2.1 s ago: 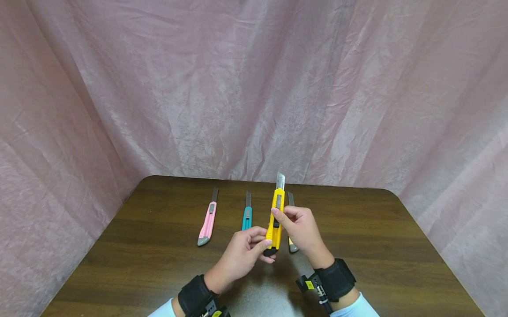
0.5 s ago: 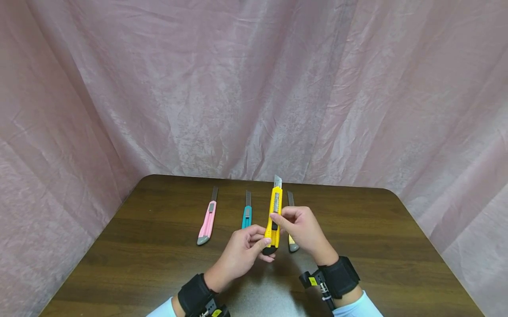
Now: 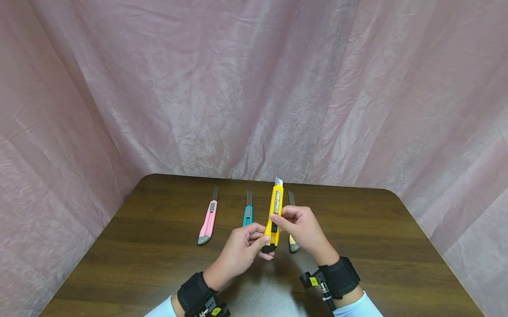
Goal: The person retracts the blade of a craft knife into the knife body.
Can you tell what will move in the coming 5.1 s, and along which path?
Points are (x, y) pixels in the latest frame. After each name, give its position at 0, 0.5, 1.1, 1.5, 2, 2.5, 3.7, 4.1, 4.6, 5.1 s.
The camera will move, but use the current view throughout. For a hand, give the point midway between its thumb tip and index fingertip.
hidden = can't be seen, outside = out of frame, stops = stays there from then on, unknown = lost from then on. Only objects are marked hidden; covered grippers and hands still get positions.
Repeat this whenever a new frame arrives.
bright yellow craft knife with black end: (275, 217) (274, 217) (274, 216) (273, 216) (272, 215) (271, 215) (270, 214) (276, 242) (282, 268) (290, 276)
left hand: (269, 236) (268, 236) (268, 236) (267, 234) (265, 234) (265, 233) (265, 231) (276, 262) (283, 293) (291, 305)
right hand: (269, 218) (268, 220) (268, 221) (268, 222) (267, 223) (266, 225) (265, 226) (272, 248) (280, 271) (289, 283)

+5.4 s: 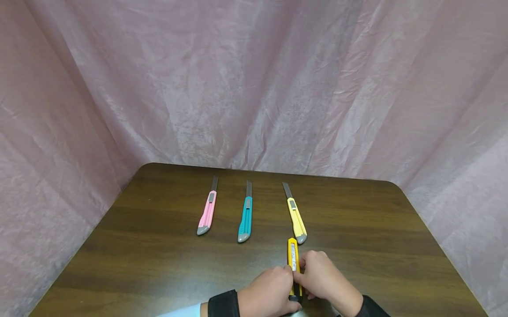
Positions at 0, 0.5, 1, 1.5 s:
left hand: (294, 295) (296, 295) (293, 289) (265, 248)
right hand: (291, 275) (293, 275) (300, 248) (291, 208)

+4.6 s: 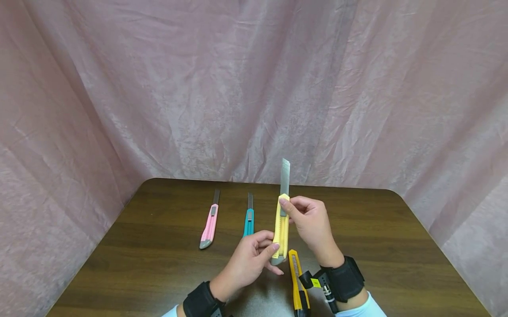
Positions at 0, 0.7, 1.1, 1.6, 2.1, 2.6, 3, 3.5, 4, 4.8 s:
right hand: (278, 202) (278, 205) (277, 205) (278, 209) (277, 210) (277, 212) stops

